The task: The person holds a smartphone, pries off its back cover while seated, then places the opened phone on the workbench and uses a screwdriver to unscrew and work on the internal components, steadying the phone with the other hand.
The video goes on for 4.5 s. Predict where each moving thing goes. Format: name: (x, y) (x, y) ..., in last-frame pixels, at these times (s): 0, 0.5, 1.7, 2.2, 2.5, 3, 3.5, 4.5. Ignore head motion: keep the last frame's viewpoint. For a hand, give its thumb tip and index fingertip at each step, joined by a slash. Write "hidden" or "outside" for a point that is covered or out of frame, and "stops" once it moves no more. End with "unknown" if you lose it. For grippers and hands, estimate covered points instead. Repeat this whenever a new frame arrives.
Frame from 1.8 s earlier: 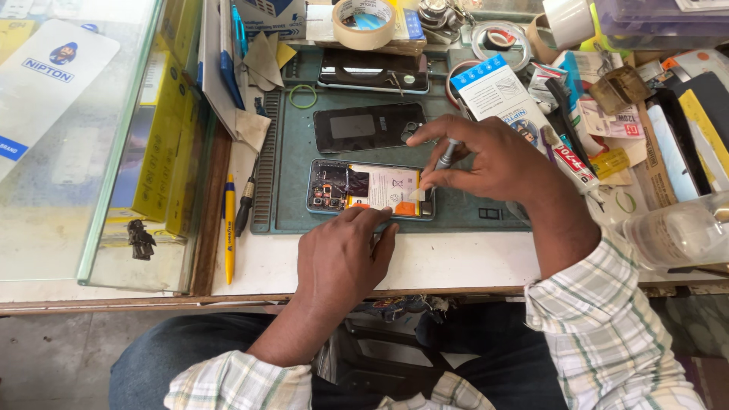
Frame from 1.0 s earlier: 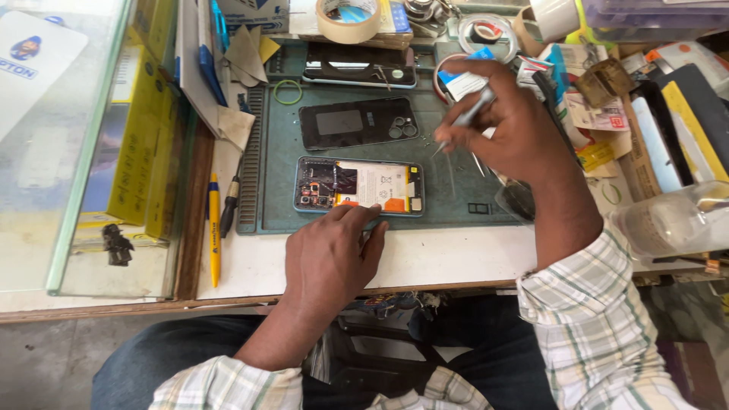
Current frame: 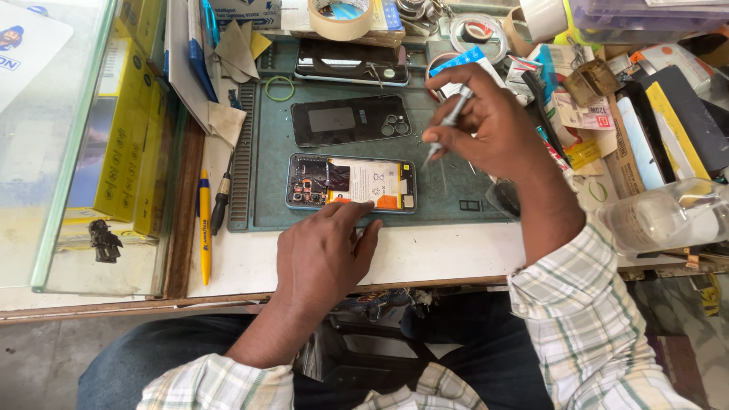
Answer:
silver precision screwdriver: (450, 120) (407, 158) (400, 166) (438, 124) (432, 137) (428, 143) (441, 144) (432, 145)
right hand: (426, 133)/(429, 86) (403, 175)/(405, 133) (393, 186)/(401, 152) (418, 142)/(431, 95) (411, 160)/(410, 120) (408, 163)/(401, 127) (424, 170)/(414, 128) (419, 175)/(409, 123)

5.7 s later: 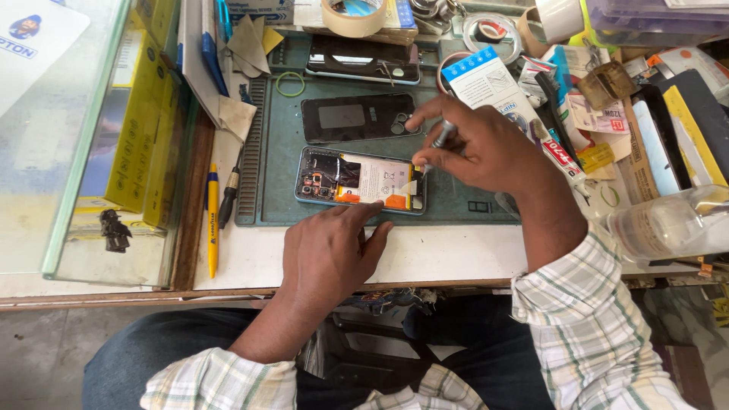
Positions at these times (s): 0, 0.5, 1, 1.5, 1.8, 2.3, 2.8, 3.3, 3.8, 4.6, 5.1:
silver precision screwdriver: (440, 140) (443, 144) (444, 135) (470, 115) (471, 113) (421, 141) (412, 148) (410, 152) (412, 151) (442, 121) (434, 127)
left hand: (387, 226)/(377, 209) (387, 226)/(376, 211) (388, 226)/(377, 210) (387, 228)/(375, 211) (387, 228)/(375, 212) (396, 225)/(382, 200) (384, 215)/(379, 211) (383, 216)/(379, 213) (383, 216)/(378, 213) (384, 221)/(369, 227) (383, 221)/(368, 227)
right hand: (419, 159)/(416, 122) (426, 169)/(413, 126) (425, 155)/(420, 101) (442, 134)/(450, 90) (445, 131)/(453, 85) (407, 154)/(413, 112) (396, 161)/(410, 123) (394, 168)/(408, 129) (395, 168)/(410, 128) (417, 129)/(436, 100) (423, 145)/(419, 113)

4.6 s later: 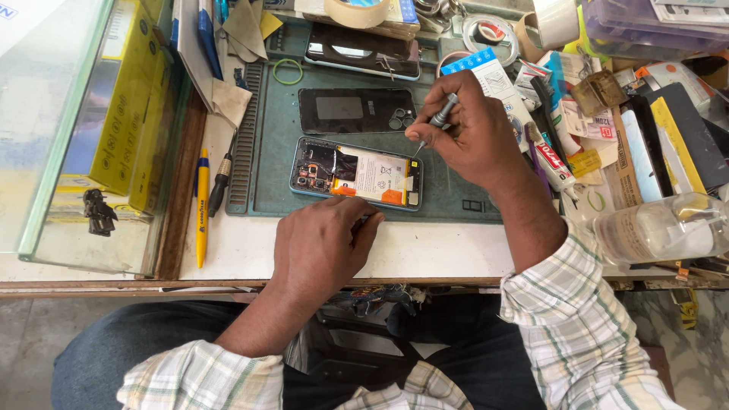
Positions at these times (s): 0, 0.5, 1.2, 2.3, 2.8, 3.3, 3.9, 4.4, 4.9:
silver precision screwdriver: (440, 118) (432, 124) (438, 122) (434, 130) (433, 127) (430, 132) (438, 139) (420, 161) (409, 165)
left hand: (377, 216)/(362, 222) (377, 217)/(360, 222) (377, 218)/(363, 220) (376, 213)/(368, 211) (375, 213)/(366, 211) (381, 225)/(370, 227) (382, 219)/(373, 217) (380, 217)/(376, 214) (376, 212)/(372, 209)
right hand: (414, 126)/(434, 97) (420, 141)/(418, 109) (412, 153)/(424, 99) (408, 157)/(418, 104) (407, 146)/(412, 98) (410, 153)/(411, 105) (417, 161)/(422, 107) (405, 189)/(408, 142) (402, 191)/(398, 147)

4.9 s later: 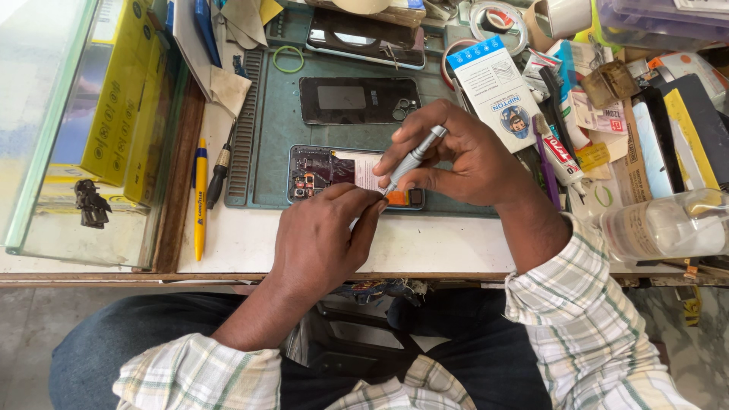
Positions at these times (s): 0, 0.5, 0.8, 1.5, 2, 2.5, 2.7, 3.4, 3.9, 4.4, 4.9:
silver precision screwdriver: (413, 157) (417, 154) (415, 155) (414, 154) (434, 155) (432, 157) (431, 159) (435, 166) stops
right hand: (406, 184)/(402, 139) (409, 176)/(405, 121) (408, 180)/(399, 123) (404, 177)/(397, 124) (415, 186)/(405, 139) (416, 188)/(401, 145) (416, 189)/(404, 150) (421, 198)/(400, 162) (422, 199)/(397, 163) (412, 198)/(388, 154) (410, 192)/(397, 154)

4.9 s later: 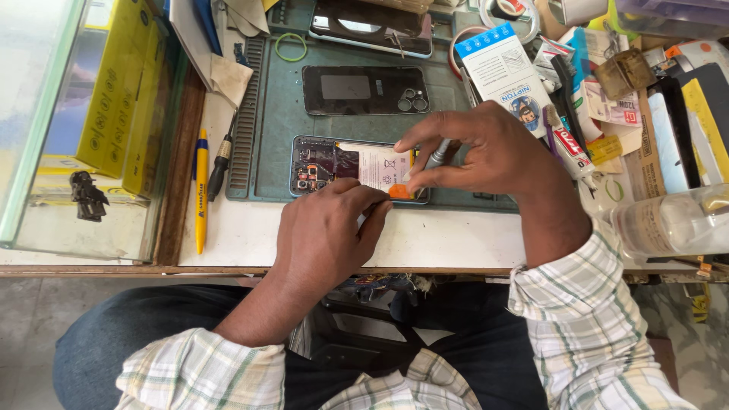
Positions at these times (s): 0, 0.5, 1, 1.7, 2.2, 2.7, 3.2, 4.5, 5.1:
right hand: (415, 185)/(402, 146) (418, 188)/(405, 143) (416, 187)/(404, 133) (416, 199)/(404, 141) (411, 188)/(398, 137) (414, 194)/(403, 146) (427, 190)/(398, 152) (427, 187)/(405, 143) (430, 198)/(406, 153)

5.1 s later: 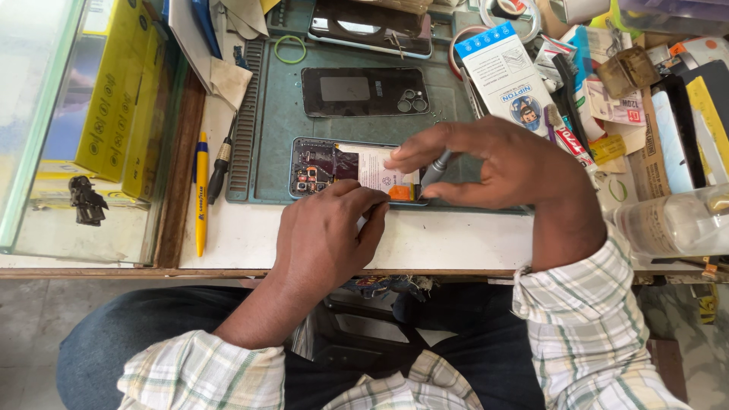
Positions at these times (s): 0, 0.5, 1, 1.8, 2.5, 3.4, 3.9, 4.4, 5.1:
silver precision screwdriver: (437, 167) (436, 168) (440, 163) (504, 79) (482, 87) (447, 106) (428, 123) (415, 134) (412, 136)
opened smartphone with exposed battery: (359, 171) (358, 170) (358, 171) (359, 171) (358, 173) (379, 171) (405, 176) stops
left hand: (380, 208)/(376, 206) (380, 208)/(376, 206) (380, 207)/(376, 206) (384, 211)/(380, 208) (369, 206)/(349, 141) (369, 186)/(333, 108) (366, 209)/(355, 160) (378, 219)/(365, 166) (375, 217)/(365, 164)
right hand: (430, 199)/(405, 154) (435, 202)/(410, 156) (418, 189)/(399, 152) (464, 88)/(496, 39) (462, 95)/(472, 50) (417, 119)/(441, 62) (404, 136)/(417, 86) (395, 150)/(401, 100) (389, 155)/(395, 107)

